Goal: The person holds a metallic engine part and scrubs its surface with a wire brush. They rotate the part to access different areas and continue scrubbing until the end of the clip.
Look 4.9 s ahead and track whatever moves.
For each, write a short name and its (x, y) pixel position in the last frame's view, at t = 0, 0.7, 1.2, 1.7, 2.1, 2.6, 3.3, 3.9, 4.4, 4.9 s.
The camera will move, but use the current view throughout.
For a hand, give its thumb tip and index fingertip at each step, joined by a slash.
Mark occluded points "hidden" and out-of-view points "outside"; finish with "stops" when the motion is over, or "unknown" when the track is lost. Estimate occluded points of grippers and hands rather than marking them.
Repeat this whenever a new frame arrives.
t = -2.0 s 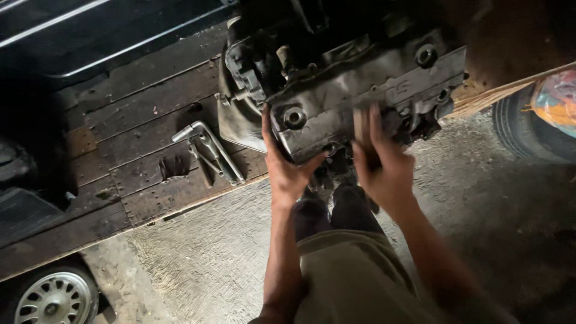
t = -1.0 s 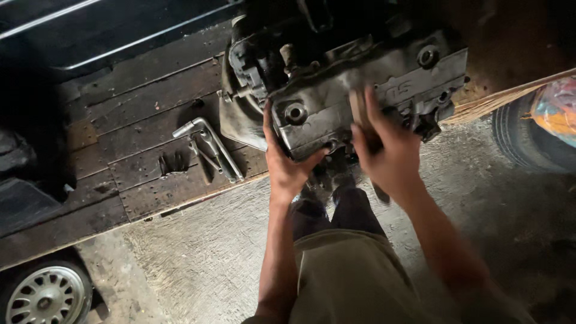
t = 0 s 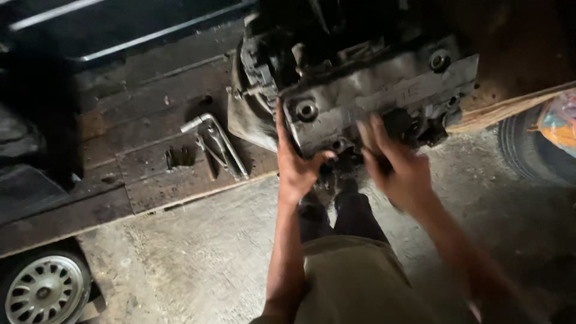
wooden-handled wire brush: (378, 160) (375, 154) (383, 141) (392, 141) (377, 138) (390, 148) (383, 136) (452, 134) (407, 137) (417, 129)
metal engine valve cover: (376, 96) (379, 96) (375, 99) (375, 95) (376, 93) (374, 91) (378, 89) (376, 87) (390, 82) (399, 74)
left hand: (340, 153)/(279, 103) (343, 153)/(281, 102) (341, 153)/(280, 104) (340, 150)/(278, 100) (342, 149)/(278, 98) (342, 150)/(276, 98) (345, 143)/(281, 93) (341, 139)/(282, 102) (343, 139)/(291, 113) (343, 132)/(306, 112)
right hand: (365, 156)/(377, 123) (363, 145)/(378, 112) (369, 131)/(380, 95) (369, 133)/(380, 98) (364, 131)/(379, 95) (372, 139)/(385, 103) (372, 125)/(391, 92) (450, 128)/(479, 100) (405, 141)/(413, 103) (411, 134)/(410, 97)

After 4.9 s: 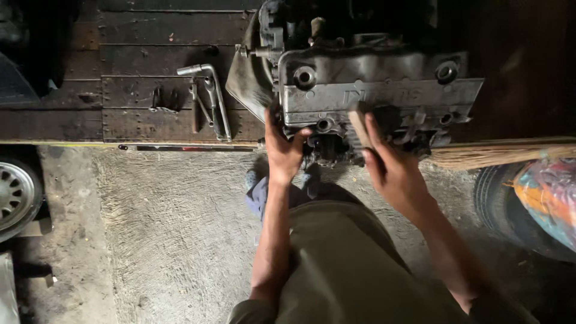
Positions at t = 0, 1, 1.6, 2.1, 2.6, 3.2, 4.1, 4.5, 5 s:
wooden-handled wire brush: (368, 146) (356, 125) (377, 138) (379, 140) (380, 137) (385, 143) (364, 122) (352, 115) (364, 125)
metal engine valve cover: (376, 92) (385, 95) (388, 90) (391, 90) (392, 90) (389, 89) (386, 87) (383, 88) (380, 85)
right hand: (363, 149)/(369, 114) (351, 137)/(356, 102) (370, 150)/(370, 111) (370, 148)/(373, 109) (376, 163)/(381, 122) (390, 169)/(395, 130) (371, 152)/(373, 115) (362, 146)/(362, 112) (369, 154)/(367, 124)

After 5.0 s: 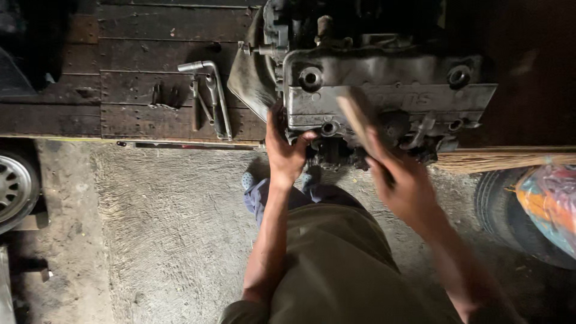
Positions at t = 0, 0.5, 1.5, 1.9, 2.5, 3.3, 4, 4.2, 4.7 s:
wooden-handled wire brush: (367, 135) (382, 145) (370, 129) (376, 125) (328, 109) (359, 113) (368, 121) (360, 119) (325, 117)
metal engine valve cover: (387, 95) (391, 96) (390, 97) (393, 95) (399, 93) (409, 96) (405, 101) stops
left hand: (317, 131)/(288, 100) (321, 131)/(292, 101) (321, 132)/(296, 102) (324, 131)/(292, 102) (328, 135)/(301, 105) (332, 141)/(310, 111) (331, 146)/(310, 116) (334, 148)/(311, 117) (332, 144)/(310, 114)
right hand: (370, 164)/(371, 134) (381, 172)/(385, 140) (374, 156)/(371, 124) (384, 150)/(369, 126) (359, 122)/(327, 111) (388, 134)/(360, 125) (405, 141)/(373, 129) (397, 141)/(364, 127) (354, 129)/(323, 120)

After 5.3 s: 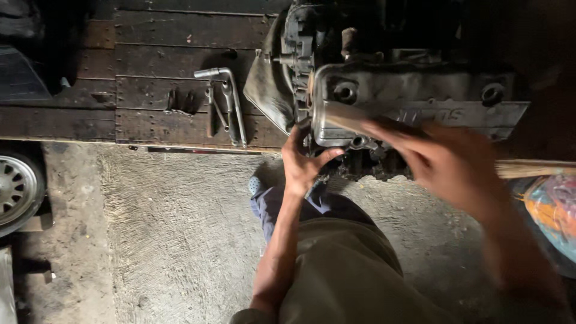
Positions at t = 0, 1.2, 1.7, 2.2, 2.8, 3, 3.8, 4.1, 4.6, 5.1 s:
wooden-handled wire brush: (378, 124) (337, 109) (343, 99) (353, 105) (415, 130) (422, 115) (387, 111) (347, 127) (397, 106) (375, 113)
left hand: (344, 153)/(319, 121) (346, 152)/(322, 118) (347, 152)/(323, 118) (349, 154)/(323, 121) (345, 150)/(323, 113) (347, 152)/(319, 113) (349, 155)/(326, 119) (350, 157)/(333, 126) (341, 156)/(320, 122) (350, 155)/(329, 118)
right hand: (401, 146)/(374, 129) (363, 127)/(339, 112) (365, 122)/(345, 102) (374, 129)/(356, 111) (434, 145)/(442, 118) (437, 133)/(443, 119) (392, 111)/(410, 97) (347, 141)/(356, 120) (393, 108)/(408, 98) (368, 110)/(389, 101)

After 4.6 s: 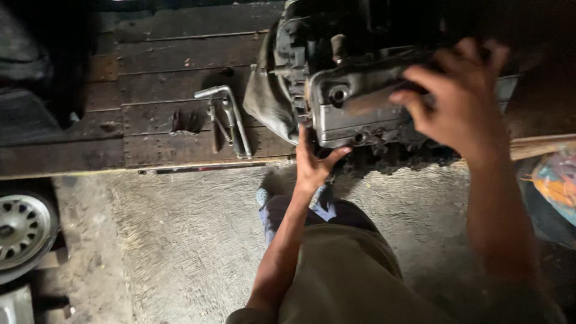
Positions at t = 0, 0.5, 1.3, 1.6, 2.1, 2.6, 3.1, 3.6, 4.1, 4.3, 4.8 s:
wooden-handled wire brush: (396, 92) (375, 101) (389, 111) (380, 116) (424, 106) (405, 112) (387, 116) (421, 105) (500, 90) (428, 104) (541, 103)
metal engine valve cover: (411, 97) (425, 97) (414, 96) (415, 94) (415, 86) (419, 90) (416, 89) (412, 91) (405, 94) (402, 92) (394, 92)
left hand: (348, 149)/(323, 119) (356, 147)/(331, 114) (348, 148)/(324, 117) (348, 148)/(323, 118) (349, 142)/(322, 111) (351, 142)/(323, 111) (347, 142)/(324, 113) (348, 143)/(323, 114) (343, 141)/(318, 113) (339, 141)/(314, 113) (331, 142)/(307, 113)
right hand: (392, 95)/(405, 83) (367, 99)/(386, 87) (382, 127)/(364, 99) (368, 140)/(352, 117) (420, 124)/(400, 98) (399, 132)/(374, 104) (389, 133)/(360, 111) (416, 124)/(395, 101) (484, 101)/(488, 76) (416, 115)/(421, 87) (528, 105)/(537, 81)

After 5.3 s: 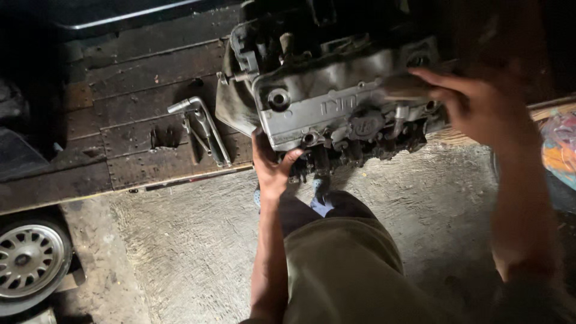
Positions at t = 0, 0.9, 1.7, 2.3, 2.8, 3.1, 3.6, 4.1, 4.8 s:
wooden-handled wire brush: (430, 90) (421, 97) (356, 113) (410, 89) (375, 102) (361, 102) (354, 105) (346, 108) (397, 121)
metal engine valve cover: (353, 97) (349, 99) (355, 100) (356, 97) (355, 97) (356, 94) (356, 92) (360, 94) (331, 93)
left hand: (302, 150)/(271, 123) (299, 152)/(268, 122) (303, 151)/(272, 123) (304, 150)/(273, 124) (301, 150)/(273, 123) (302, 147)/(272, 121) (300, 146)/(271, 119) (304, 146)/(272, 120) (282, 145)/(251, 117)
right hand: (429, 97)/(410, 76) (423, 103)/(406, 83) (361, 117)/(333, 100) (416, 96)/(394, 81) (387, 101)/(365, 82) (369, 106)/(350, 90) (383, 101)/(356, 84) (374, 115)/(356, 95) (398, 132)/(400, 116)

